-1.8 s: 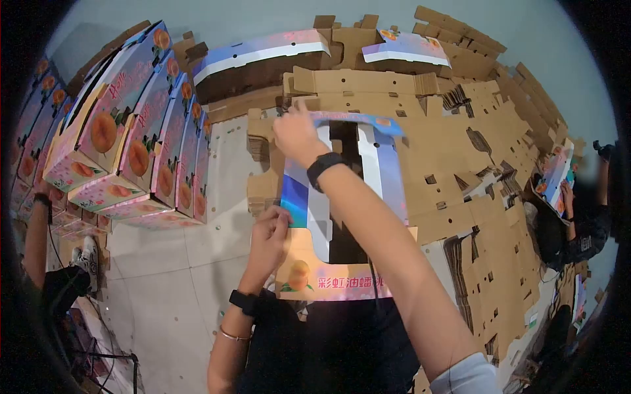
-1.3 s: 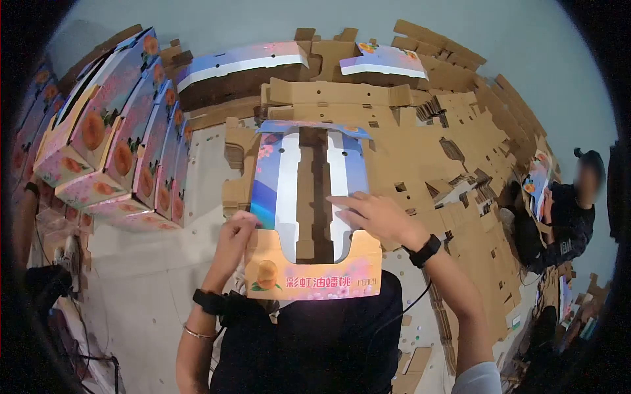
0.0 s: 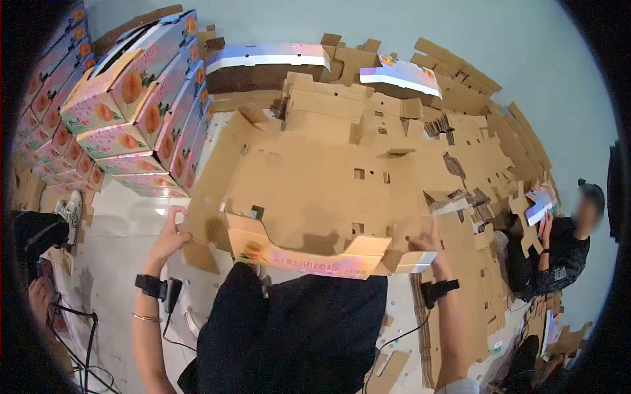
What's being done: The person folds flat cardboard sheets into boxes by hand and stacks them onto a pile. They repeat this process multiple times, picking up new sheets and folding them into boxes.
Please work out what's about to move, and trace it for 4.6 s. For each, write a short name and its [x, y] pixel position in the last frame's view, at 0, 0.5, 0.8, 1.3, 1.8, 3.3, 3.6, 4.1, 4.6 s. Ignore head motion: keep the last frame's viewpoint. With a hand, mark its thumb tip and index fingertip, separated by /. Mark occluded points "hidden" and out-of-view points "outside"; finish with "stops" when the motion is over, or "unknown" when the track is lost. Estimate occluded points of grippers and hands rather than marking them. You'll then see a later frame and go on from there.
peach-print cardboard box: [315, 197] [331, 195] [356, 147] [355, 160] [349, 159] [430, 166] stops
peach-print cardboard box: [130, 74] [130, 74] [130, 74] [130, 74] [130, 74] [128, 92] [170, 96] [314, 199] [312, 201]
left hand: [187, 239]/[185, 209] [185, 202]/[199, 182] [289, 99]/[302, 80] [275, 226]/[292, 203] [285, 254]/[282, 219] [82, 105]/[88, 90] [115, 103]/[116, 130] [319, 236]/[311, 231] [318, 224]/[337, 207]
right hand: [412, 235]/[421, 216] [427, 249]/[422, 242] [392, 231]/[388, 227] [348, 229]/[338, 235] [428, 226]/[433, 217] [265, 249]/[263, 241] [281, 228]/[290, 195] [335, 249]/[350, 223] [352, 226]/[353, 228]

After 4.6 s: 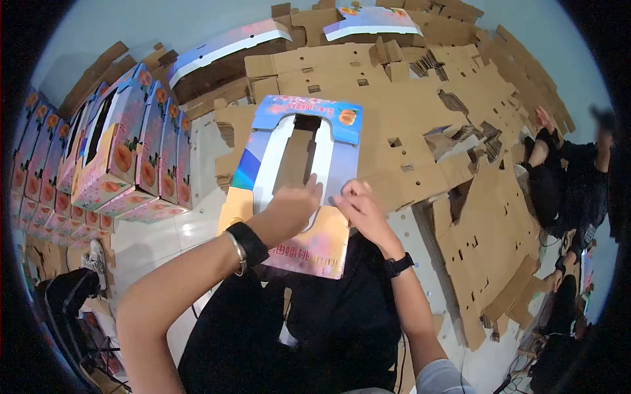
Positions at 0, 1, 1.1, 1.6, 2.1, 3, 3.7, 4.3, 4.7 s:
peach-print cardboard box: [296, 182] [327, 142] [325, 140] [313, 170] [317, 157] [312, 161] [317, 189] [312, 187] [307, 187]
left hand: [302, 208]/[319, 185] [287, 165]/[282, 148] [289, 169]/[285, 154] [297, 233]/[283, 236] [213, 175]/[211, 147] [268, 184]/[273, 178] [288, 225]/[294, 212] [268, 222]/[275, 211] [198, 226]/[209, 226]
right hand: [338, 201]/[342, 202] [383, 129]/[389, 122] [361, 141]/[364, 128] [313, 223]/[332, 221] [377, 176]/[389, 169] [284, 223]/[287, 218] [279, 147]/[278, 137] [296, 147]/[302, 148] [327, 157]/[317, 129]

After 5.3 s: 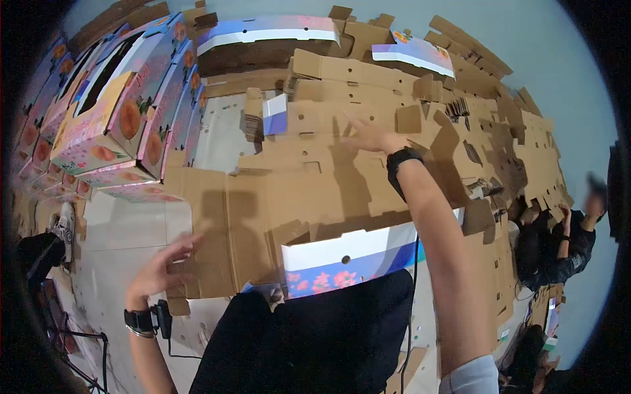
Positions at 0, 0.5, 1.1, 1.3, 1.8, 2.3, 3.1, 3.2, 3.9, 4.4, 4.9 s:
peach-print cardboard box: [330, 192] [329, 192] [340, 194] [340, 193] [336, 197] [364, 225] [394, 201] [396, 176] [370, 148] [370, 150] [365, 152]
left hand: [191, 281]/[193, 233] [197, 280]/[203, 249] [199, 277]/[201, 235] [198, 272]/[199, 229] [197, 254]/[197, 217] [198, 258]/[196, 243] [203, 279]/[196, 263] [207, 263]/[200, 247] [256, 167]/[247, 154] [242, 176]/[238, 171] [224, 166]/[214, 147]
right hand: [347, 146]/[348, 112] [239, 155]/[240, 151] [410, 140]/[418, 135] [344, 147]/[338, 144] [292, 181]/[276, 148] [382, 363]/[371, 357] [453, 301]/[449, 281] [459, 286]/[455, 268] [437, 227]/[428, 235] [346, 171]/[348, 153] [305, 220]/[309, 193]

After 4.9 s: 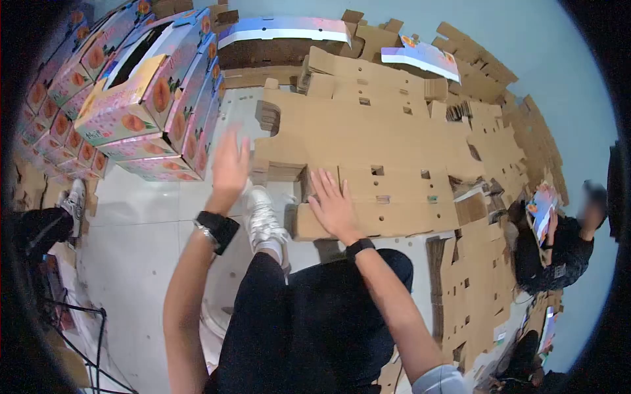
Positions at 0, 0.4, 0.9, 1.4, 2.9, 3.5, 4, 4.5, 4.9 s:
peach-print cardboard box: [370, 143] [386, 153] stops
peach-print cardboard box: [143, 79] [145, 73] [170, 119] [322, 181] [346, 212] [347, 220] [347, 229] [338, 225] [338, 226]
left hand: [245, 141]/[237, 125] [156, 67]/[140, 72] [195, 142]/[180, 151] [345, 219]/[328, 213] [334, 280]/[328, 254] [340, 296]/[335, 268] [342, 299]/[338, 270] [339, 303]/[332, 276] [333, 309]/[328, 282]
right hand: [312, 198]/[317, 173] [314, 198]/[319, 174] [322, 199]/[327, 176] [420, 215]/[420, 192] [373, 298]/[370, 298] [410, 226]/[435, 213] [425, 224]/[436, 199] [288, 196]/[289, 183] [265, 186]/[287, 189]

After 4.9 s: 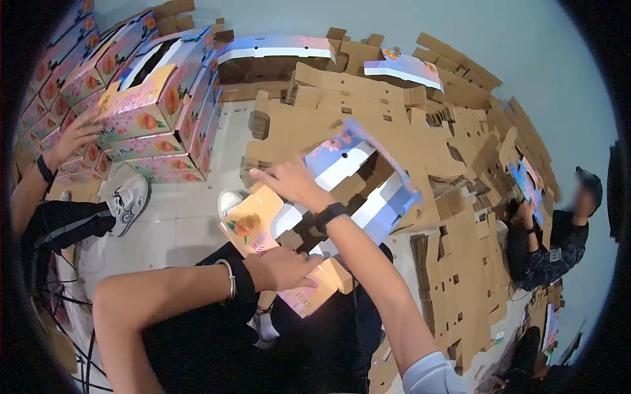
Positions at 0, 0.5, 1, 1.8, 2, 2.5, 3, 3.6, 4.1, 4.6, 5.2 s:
peach-print cardboard box: [320, 215] [325, 212] [324, 209] [342, 206] [335, 215] [325, 207] [348, 201] [367, 142] [357, 146] stops
left hand: [315, 285]/[311, 261] [318, 281]/[319, 255] [317, 279]/[318, 253] [280, 234]/[282, 211] [256, 212]/[265, 178] [221, 224]/[226, 184] [226, 194]/[236, 177] [229, 53]/[235, 15] [282, 233]/[298, 206] [271, 241]/[296, 219] [257, 254]/[267, 238]
right hand: [257, 176]/[275, 181] [396, 149]/[399, 127] [408, 172]/[410, 161] [409, 243]/[409, 244] [414, 272]/[421, 260] [392, 270]/[393, 258] [471, 239]/[460, 225] [443, 216]/[436, 211] [401, 211]/[394, 217] [409, 214]/[402, 225] [449, 204]/[451, 198]

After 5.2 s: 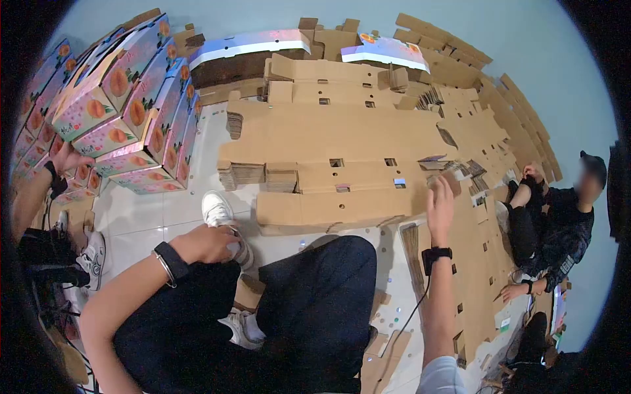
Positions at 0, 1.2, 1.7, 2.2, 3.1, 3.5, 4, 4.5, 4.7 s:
peach-print cardboard box: [108, 79] [108, 79] [108, 79] [108, 79] [117, 75] [167, 76] [293, 185] [301, 191] [303, 193]
left hand: [229, 258]/[239, 241] [225, 258]/[226, 250] [223, 260]/[225, 251] [94, 65]/[96, 39] [91, 82]/[84, 92] [112, 81]/[111, 105] [286, 227]/[265, 228] [293, 259]/[282, 253] [286, 271]/[280, 260]
right hand: [435, 192]/[438, 185] [376, 192]/[381, 189] [338, 203]/[336, 189] [319, 207]/[319, 185] [316, 207]/[321, 187] [316, 257]/[315, 238] [320, 256]/[324, 226] [317, 249]/[323, 255] [312, 268]/[321, 271]

